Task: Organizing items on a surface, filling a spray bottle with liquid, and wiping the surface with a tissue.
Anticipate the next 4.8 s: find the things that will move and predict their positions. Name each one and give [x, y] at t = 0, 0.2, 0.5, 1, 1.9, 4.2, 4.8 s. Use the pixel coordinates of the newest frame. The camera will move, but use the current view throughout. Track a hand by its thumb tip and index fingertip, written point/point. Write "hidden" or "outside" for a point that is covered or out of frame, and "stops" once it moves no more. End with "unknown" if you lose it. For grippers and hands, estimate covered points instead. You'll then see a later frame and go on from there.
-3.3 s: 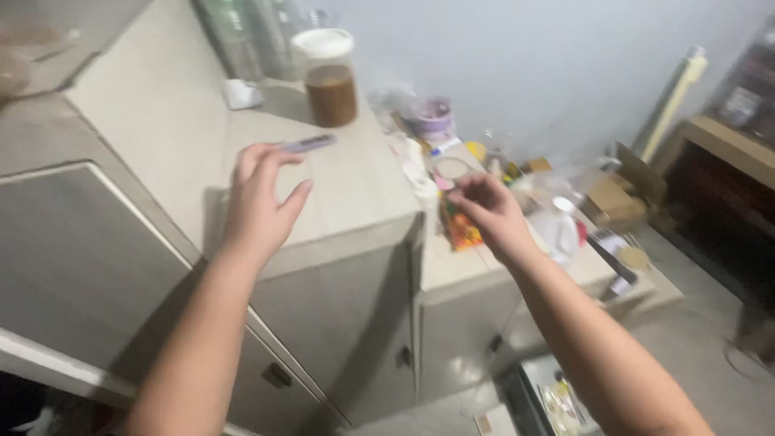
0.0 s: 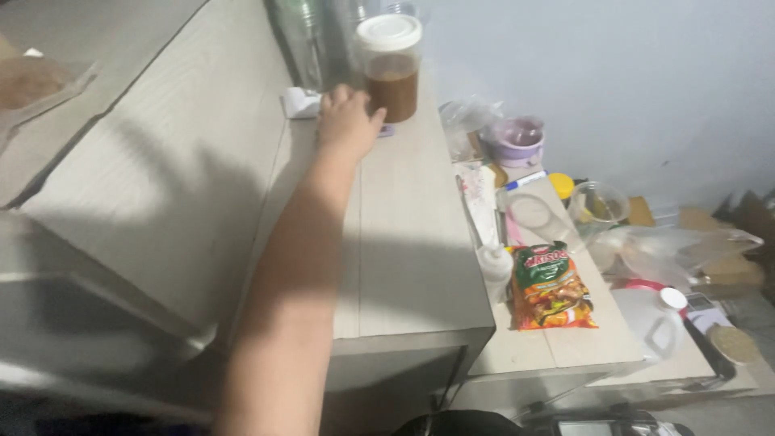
purple keychain with keys: [383, 131] [386, 125] [407, 168] [404, 180] [324, 149] hidden hidden
small white squeeze bottle: [494, 269] [494, 269] [494, 269] [505, 248] [356, 109] [367, 89] hidden
tall yellow bottle: hidden hidden hidden hidden outside outside [400, 77]
left hand: [382, 112]/[365, 98] [382, 119]/[367, 104] [382, 164]/[382, 156] [381, 180]/[384, 175] [341, 180]/[339, 170] [365, 161]/[345, 133] [362, 140]/[350, 114]

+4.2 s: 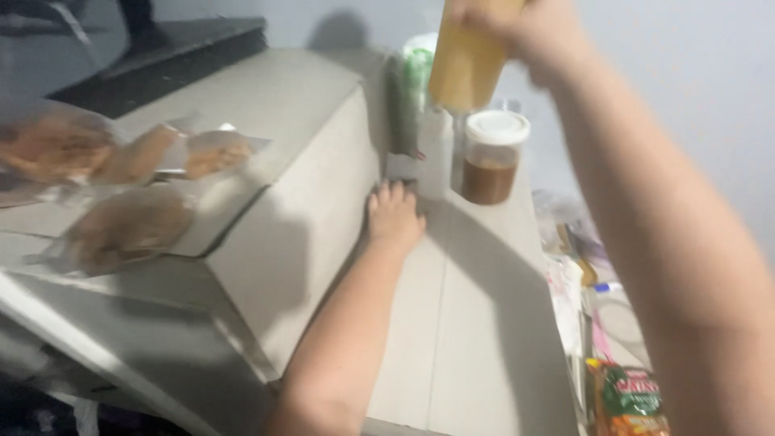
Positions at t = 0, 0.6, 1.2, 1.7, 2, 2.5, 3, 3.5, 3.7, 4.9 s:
tall yellow bottle: [472, 48] [466, 146] [440, 223] stops
cookie in clear bag: [125, 226] [125, 226] [125, 226] [140, 244] outside outside outside stops
cookie in clear bag: [136, 157] [136, 157] [136, 157] [155, 140] [164, 132] [320, 185] [431, 264] [428, 279] [426, 292] [426, 292]
cookie in clear bag: [218, 153] [218, 153] [218, 153] [218, 153] [218, 153] [218, 153] [218, 153] [218, 153] [218, 153] [278, 108]
large cookies in clear bags: [51, 148] [51, 148] [51, 148] [51, 148] [51, 148] [51, 148] [51, 148] [51, 148] [54, 150] [70, 163]
left hand: [422, 218]/[407, 189] [422, 199]/[415, 173] [377, 271]/[381, 240] [155, 258]/[144, 208] [33, 225]/[3, 168] [86, 211]/[36, 188] [386, 266]/[387, 261] [381, 270]/[401, 249] [148, 158]/[99, 157] [82, 139]/[36, 122]
right hand: [464, 22]/outside [439, 179]/[490, 139] [393, 116]/[387, 80] [171, 127]/[245, 144] [189, 151]/[215, 91] [345, 144]/[359, 122] [435, 247]/[443, 234] [417, 260]/[431, 241] [368, 190]/[375, 176] [298, 132]/[304, 70]

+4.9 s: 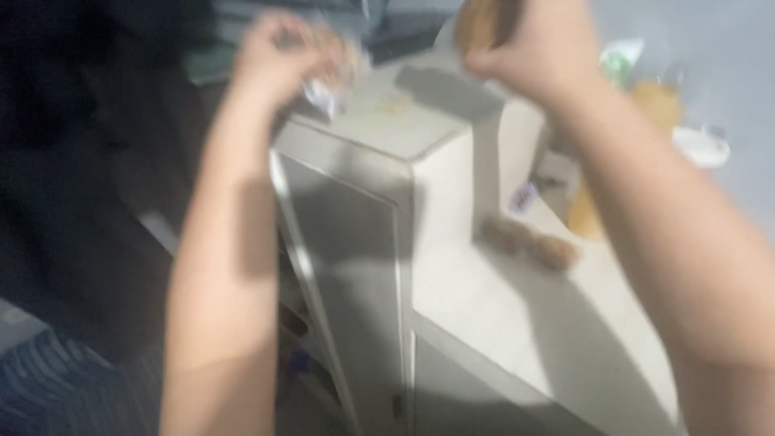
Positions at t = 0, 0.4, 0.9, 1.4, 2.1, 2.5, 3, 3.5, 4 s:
cookie in clear bag: outside outside outside outside outside [413, 326] [398, 371] [354, 383] [401, 374]
cookie in clear bag: [481, 27] [542, 238] hidden hidden hidden hidden hidden hidden [554, 159]
large cookies in clear bags: [327, 63] [478, 247] hidden hidden hidden hidden hidden hidden [493, 168]
left hand: [333, 52]/[313, 37] [505, 241]/[487, 206] [484, 260]/[465, 247] unknown
right hand: [474, 70]/[495, 20] [554, 264]/[544, 213] [520, 289]/[525, 283] outside/[420, 430] [421, 341]/[438, 337] [404, 335]/[426, 326] [394, 376]/[400, 379] [350, 389]/[353, 387] [409, 369]/[407, 368]

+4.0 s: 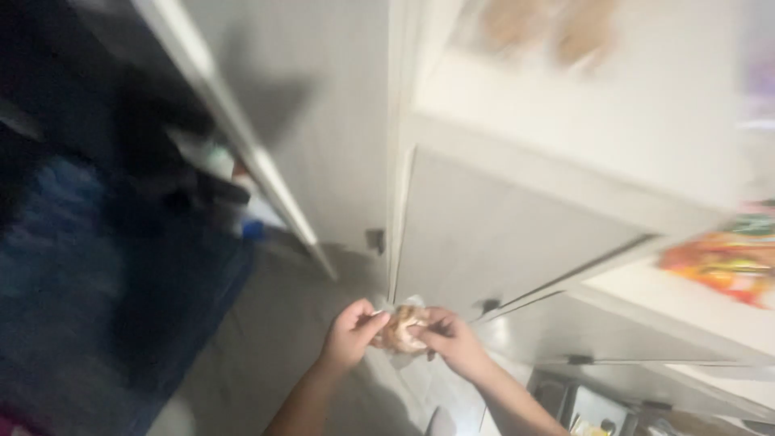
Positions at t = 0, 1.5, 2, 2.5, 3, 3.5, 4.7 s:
cookie in clear bag: [403, 329] hidden [615, 46] stops
white tissue: hidden hidden hidden hidden [707, 102] [772, 50] outside
left hand: [385, 315]/[378, 322] outside outside outside outside outside unknown
right hand: [416, 330]/[410, 324] outside [756, 103]/[748, 96] [705, 110]/[716, 112] [715, 95]/[710, 94] outside outside

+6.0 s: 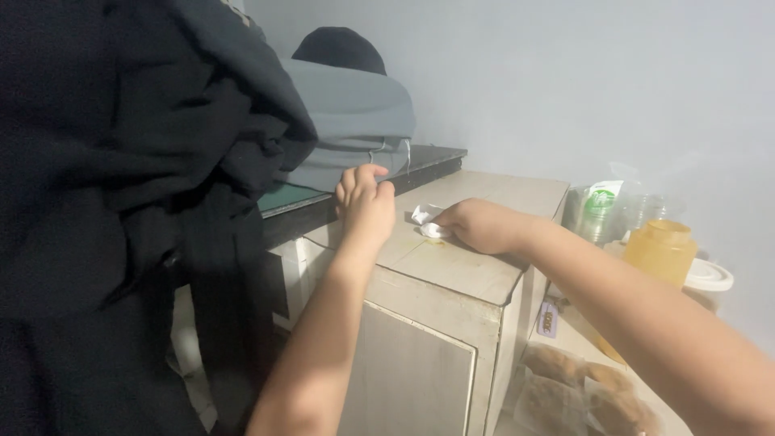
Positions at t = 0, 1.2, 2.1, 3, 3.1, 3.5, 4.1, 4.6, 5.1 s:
white tissue: [427, 222] [450, 211] [423, 227] [465, 218] [455, 222] [444, 227] [424, 236] [495, 175] [713, 321]
left hand: [387, 186]/[382, 172] [380, 186]/[375, 171] [381, 192]/[374, 174] [378, 194]/[374, 174] [379, 195]/[376, 175] [381, 195]/[376, 174] [384, 188]/[379, 169] [397, 188]/[395, 171] [455, 245]/[468, 227]
right hand: [451, 231]/[432, 231] [458, 218]/[455, 209] [441, 234]/[425, 234] [483, 212]/[456, 206] [477, 214]/[453, 209] [420, 226]/[433, 226] [430, 240]/[436, 233] [499, 168]/[491, 165] [740, 296]/[718, 299]

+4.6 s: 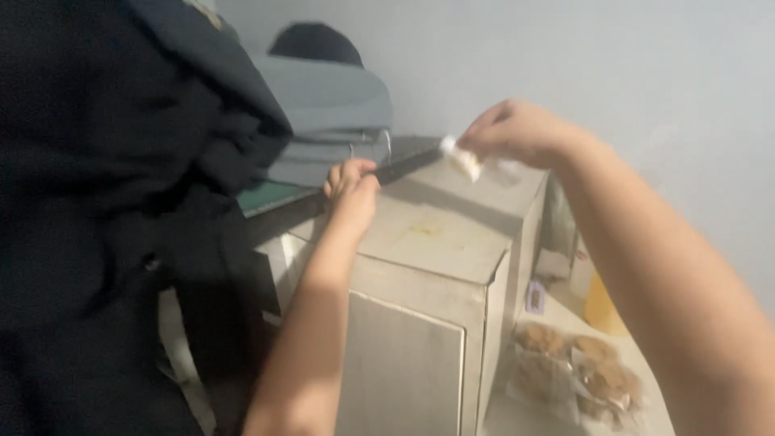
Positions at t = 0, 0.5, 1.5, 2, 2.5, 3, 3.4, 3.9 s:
white tissue: [465, 159] [682, 281] hidden hidden hidden hidden hidden hidden
left hand: [371, 180]/[369, 163] [431, 231]/[441, 211] outside unknown
right hand: [468, 151]/[461, 150] [704, 255]/[684, 260] outside unknown

